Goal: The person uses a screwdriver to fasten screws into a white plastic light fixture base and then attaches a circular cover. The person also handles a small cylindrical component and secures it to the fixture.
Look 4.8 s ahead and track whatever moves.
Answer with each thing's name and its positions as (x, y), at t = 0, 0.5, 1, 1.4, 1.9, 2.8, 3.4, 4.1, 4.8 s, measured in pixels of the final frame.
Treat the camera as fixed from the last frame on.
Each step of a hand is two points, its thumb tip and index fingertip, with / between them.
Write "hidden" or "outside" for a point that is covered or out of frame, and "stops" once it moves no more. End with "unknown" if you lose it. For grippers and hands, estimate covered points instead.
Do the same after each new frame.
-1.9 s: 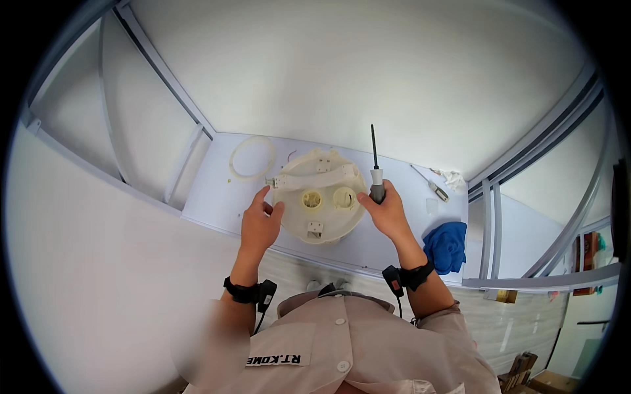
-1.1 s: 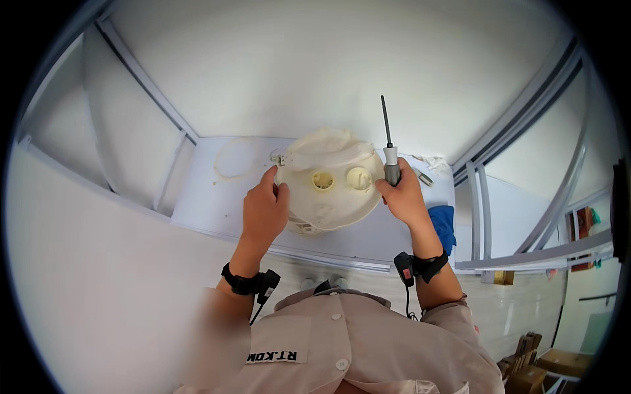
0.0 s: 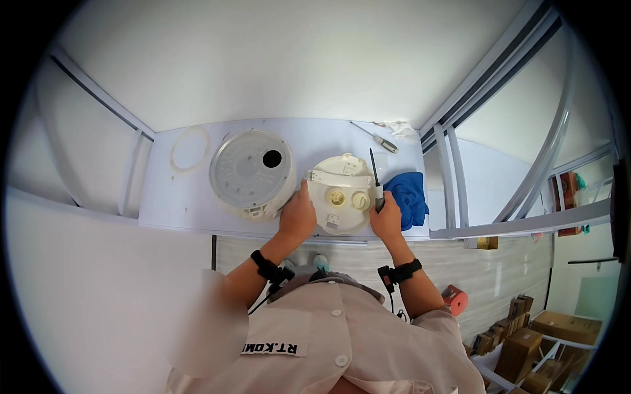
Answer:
large gray-handled screwdriver: (379, 191) (371, 192) (368, 193) (370, 180) (340, 162) (311, 174) (291, 173) (317, 163) (326, 166)
left hand: (310, 204)/(302, 181) (307, 207)/(298, 187) (316, 213)/(297, 191) (321, 212)/(314, 191) (281, 180)/(278, 172) (255, 190)/(251, 184) (253, 192)/(252, 190) (280, 184)/(277, 179) (283, 179)/(283, 177)
right hand: (374, 206)/(378, 196) (369, 208)/(373, 197) (368, 209)/(374, 196) (370, 199)/(376, 178) (354, 192)/(355, 166) (331, 192)/(339, 171) (313, 178)/(329, 149) (345, 161)/(366, 134) (350, 166)/(369, 142)

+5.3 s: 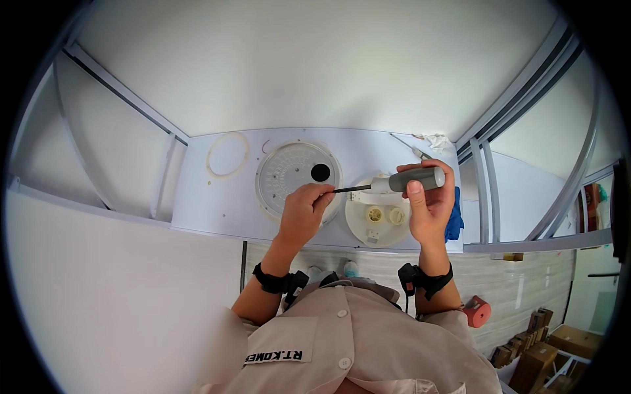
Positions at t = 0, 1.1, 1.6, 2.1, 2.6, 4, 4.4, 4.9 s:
large gray-handled screwdriver: (382, 185) (391, 185) (388, 186) (363, 179) (352, 179) (348, 172) (349, 170) (343, 172)
left hand: (331, 195)/(330, 190) (316, 197)/(312, 192) (336, 200)/(336, 186) (338, 202)/(336, 184) (335, 200)/(331, 191) stops
right hand: (409, 182)/(422, 161) (424, 177)/(432, 164) (414, 179)/(428, 156) (364, 176)/(385, 142) (340, 174)/(362, 138) (339, 167)/(339, 125) (348, 175)/(341, 140) (341, 175)/(340, 134)

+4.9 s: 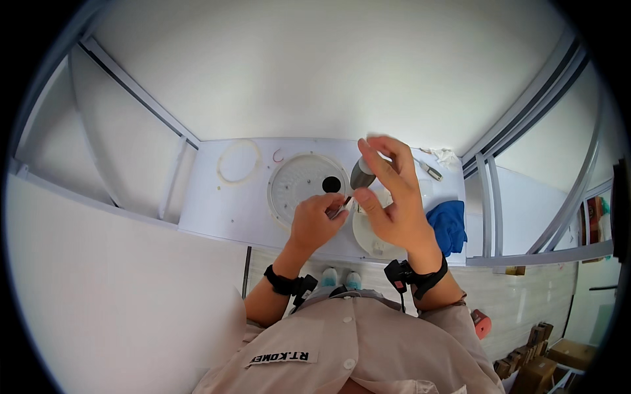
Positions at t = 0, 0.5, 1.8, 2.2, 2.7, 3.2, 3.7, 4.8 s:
large gray-handled screwdriver: (357, 185) (342, 197) (344, 193) (339, 195) (341, 194) (343, 197) (348, 196) (329, 204)
left hand: (343, 213)/(341, 199) (348, 214)/(345, 201) (348, 215)/(348, 203) (348, 215)/(349, 202) (348, 215)/(349, 202) (350, 215)/(348, 200) (348, 217)/(349, 202) (298, 209)/(298, 206)
right hand: (354, 187)/(356, 148) (341, 196)/(356, 153) (346, 188)/(371, 150) (348, 188)/(365, 154) (354, 188)/(367, 156) (351, 191)/(368, 157) (353, 191)/(396, 150) (334, 203)/(379, 153)

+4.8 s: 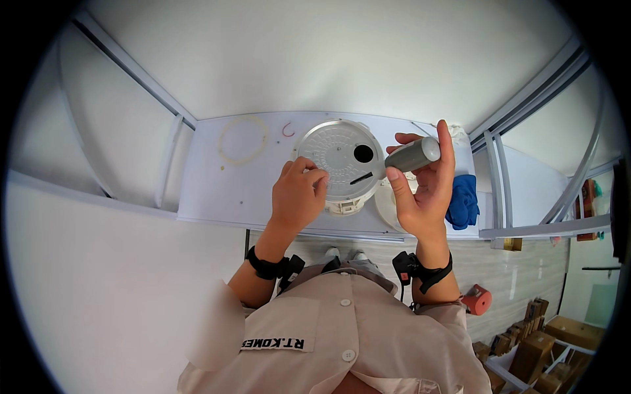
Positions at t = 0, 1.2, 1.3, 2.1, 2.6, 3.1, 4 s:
large gray-handled screwdriver: (383, 170) (391, 181) (390, 181) (395, 186) (385, 184) (377, 179) (367, 183)
left hand: (325, 182)/(325, 178) (341, 197)/(340, 191) (342, 198)/(341, 191) (346, 202)/(341, 198) (349, 200)/(342, 197) (351, 210)/(340, 194) (350, 215)/(341, 197)
right hand: (388, 169)/(435, 119) (399, 183)/(443, 129) (398, 184)/(441, 129) (403, 186)/(447, 134) (378, 191)/(409, 132) (374, 182)/(402, 125) (356, 182)/(371, 127)

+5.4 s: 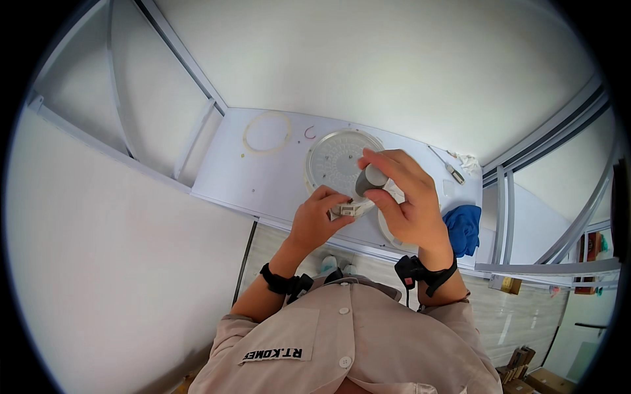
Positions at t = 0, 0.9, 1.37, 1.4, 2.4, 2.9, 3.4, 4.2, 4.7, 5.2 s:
large gray-handled screwdriver: (364, 187) (366, 182) (366, 184) (367, 183) (358, 184) (362, 183) (363, 186) (357, 182) (367, 181) (366, 208)
left hand: (351, 220)/(349, 197) (351, 219)/(347, 200) (350, 220)/(346, 198) (350, 219)/(346, 198) (350, 219)/(346, 201) (351, 219)/(346, 200) (352, 219)/(346, 201) (352, 218)/(346, 200) (351, 219)/(346, 198) (323, 199)/(322, 186)
right hand: (361, 194)/(362, 153) (373, 180)/(372, 140) (364, 188)/(367, 148) (365, 187)/(369, 146) (355, 187)/(355, 154) (353, 182)/(375, 149) (349, 188)/(363, 159) (347, 186)/(354, 155) (369, 176)/(397, 120) (359, 215)/(357, 195)

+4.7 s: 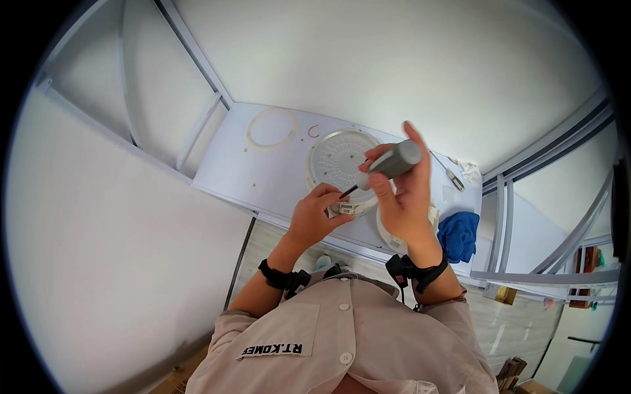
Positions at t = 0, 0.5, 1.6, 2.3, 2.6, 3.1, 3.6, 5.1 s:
large gray-handled screwdriver: (367, 180) (365, 208) (367, 205) (375, 191) (373, 189) (395, 187) (414, 190) (413, 185)
round white base with metal plate: (349, 171) (350, 170) (344, 168) (334, 165) (331, 167) stops
left hand: (349, 219)/(346, 198) (322, 197)/(322, 184) (349, 206)/(342, 198) (336, 198)/(333, 191) (342, 189)/(341, 187) (342, 181)/(341, 175) (341, 183)/(344, 176) (354, 201)/(356, 187)
right hand: (369, 175)/(399, 123) (357, 214)/(357, 195) (357, 211)/(357, 192) (365, 195)/(365, 177) (362, 193)/(362, 174) (376, 185)/(380, 168) (441, 202)/(444, 174) (431, 180)/(466, 147)

